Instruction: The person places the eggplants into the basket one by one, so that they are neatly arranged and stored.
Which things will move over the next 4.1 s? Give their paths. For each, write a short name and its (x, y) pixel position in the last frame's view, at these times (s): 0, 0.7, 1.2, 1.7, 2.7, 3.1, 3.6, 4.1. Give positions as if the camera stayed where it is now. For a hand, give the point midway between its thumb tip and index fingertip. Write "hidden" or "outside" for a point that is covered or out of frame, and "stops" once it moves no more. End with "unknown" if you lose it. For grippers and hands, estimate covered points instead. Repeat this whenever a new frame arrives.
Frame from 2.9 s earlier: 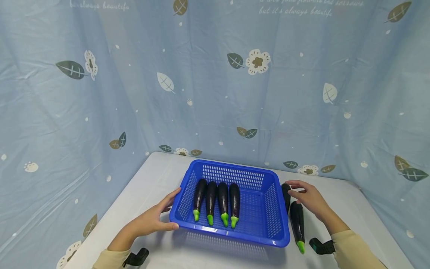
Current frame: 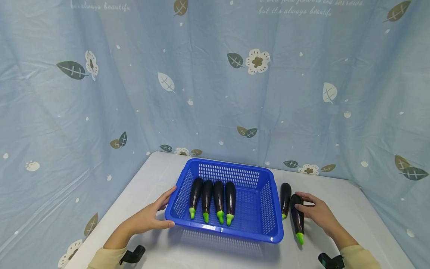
dark purple eggplant with green stem: (297, 217) (293, 207) (290, 200) (283, 194) (260, 189) (252, 190) (244, 200) (240, 204)
right hand: (296, 200) (292, 192) (289, 185) (282, 178) (258, 173) (250, 175) (241, 186) (239, 191)

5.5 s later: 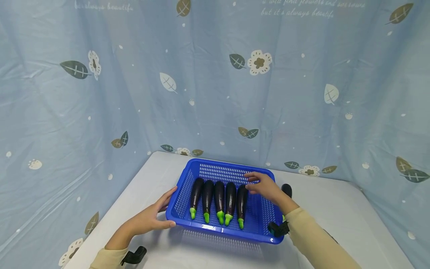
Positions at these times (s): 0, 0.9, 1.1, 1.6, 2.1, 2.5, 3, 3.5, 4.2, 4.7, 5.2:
right hand: (245, 183) (265, 176) (270, 178) (285, 185) (287, 191) (286, 193) (288, 194) (289, 192) (290, 186) (289, 181) (286, 177)

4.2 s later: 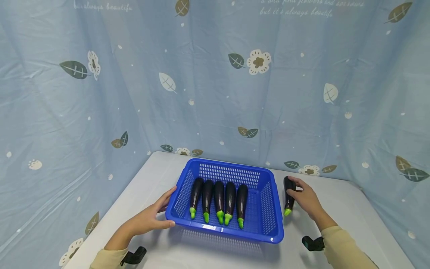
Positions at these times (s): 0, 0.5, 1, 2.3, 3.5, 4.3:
dark purple eggplant with green stem: (290, 195) (288, 190) (286, 186) (256, 184) (251, 199) (252, 207)
right hand: (290, 185) (288, 181) (286, 176) (254, 174) (247, 189) (247, 196)

